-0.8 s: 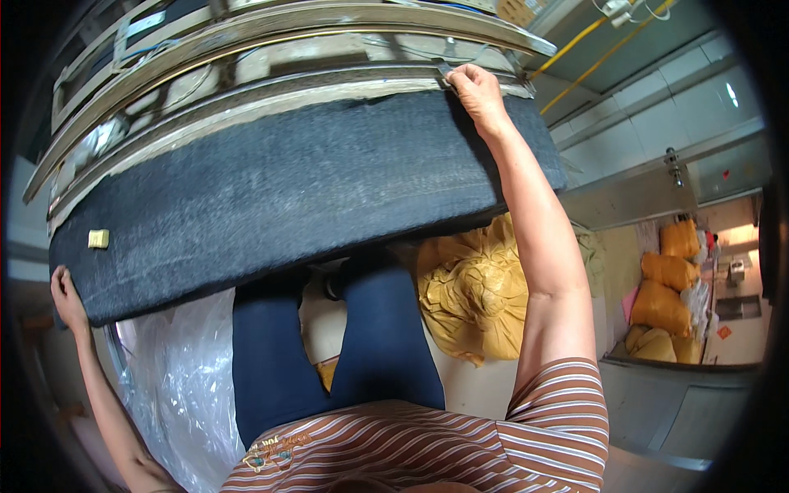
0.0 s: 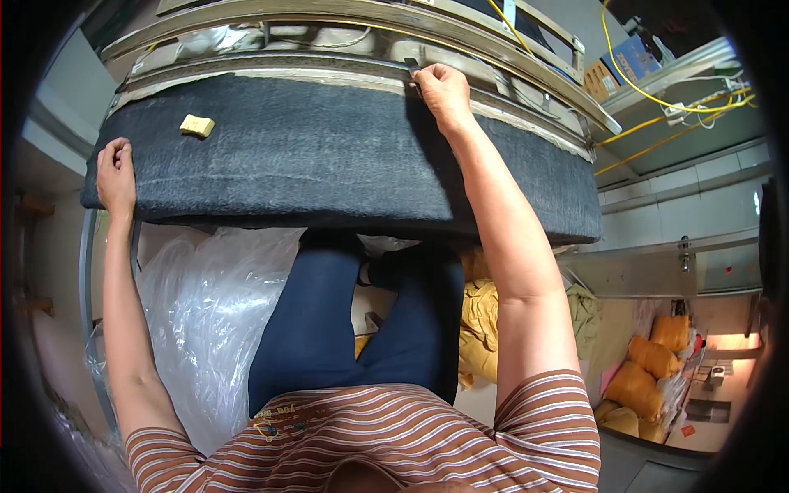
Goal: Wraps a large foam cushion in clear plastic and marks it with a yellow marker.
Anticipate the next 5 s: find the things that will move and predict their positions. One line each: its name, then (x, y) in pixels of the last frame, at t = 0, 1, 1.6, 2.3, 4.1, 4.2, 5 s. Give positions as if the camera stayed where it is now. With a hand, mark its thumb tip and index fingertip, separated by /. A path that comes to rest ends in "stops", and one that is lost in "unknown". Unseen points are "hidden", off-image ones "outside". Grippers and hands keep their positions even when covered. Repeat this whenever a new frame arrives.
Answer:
small yellow block: (196, 126) (196, 126) (196, 126) hidden (301, 152) (305, 146) (596, 143)
clear flat scraper strip: (413, 70) (275, 59) (207, 64) (147, 74) (365, 97) stops
right hand: (416, 73)/(418, 81) (279, 60)/(284, 70) (208, 61)/(214, 67) (146, 73)/(155, 76) (314, 161)/(322, 147) (315, 161)/(322, 147) (592, 143)/(602, 142)

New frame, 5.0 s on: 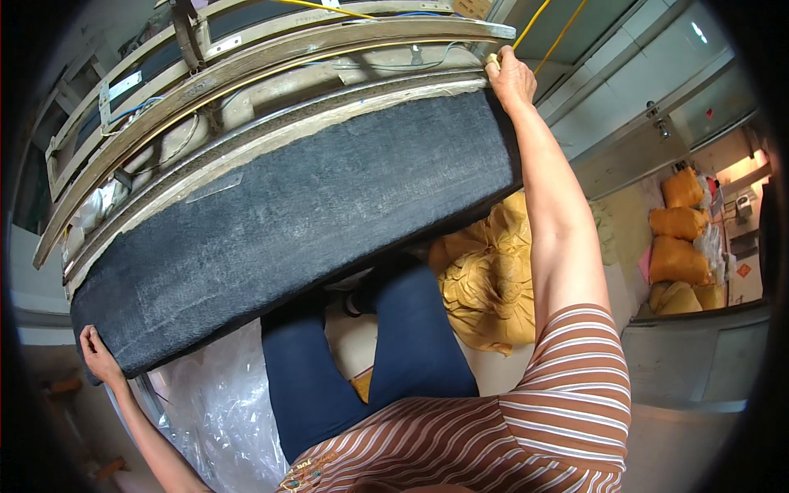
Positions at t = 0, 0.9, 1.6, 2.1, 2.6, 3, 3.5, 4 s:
small yellow block: (493, 60) (121, 200) hidden hidden (478, 59) (355, 77) (96, 227) hidden
right hand: (490, 62)/(500, 55) (127, 195)/(128, 186) (71, 260)/(67, 254) (319, 94)/(325, 82) (479, 66)/(483, 53) (357, 80)/(364, 72) (101, 225)/(99, 213) (70, 269)/(63, 263)

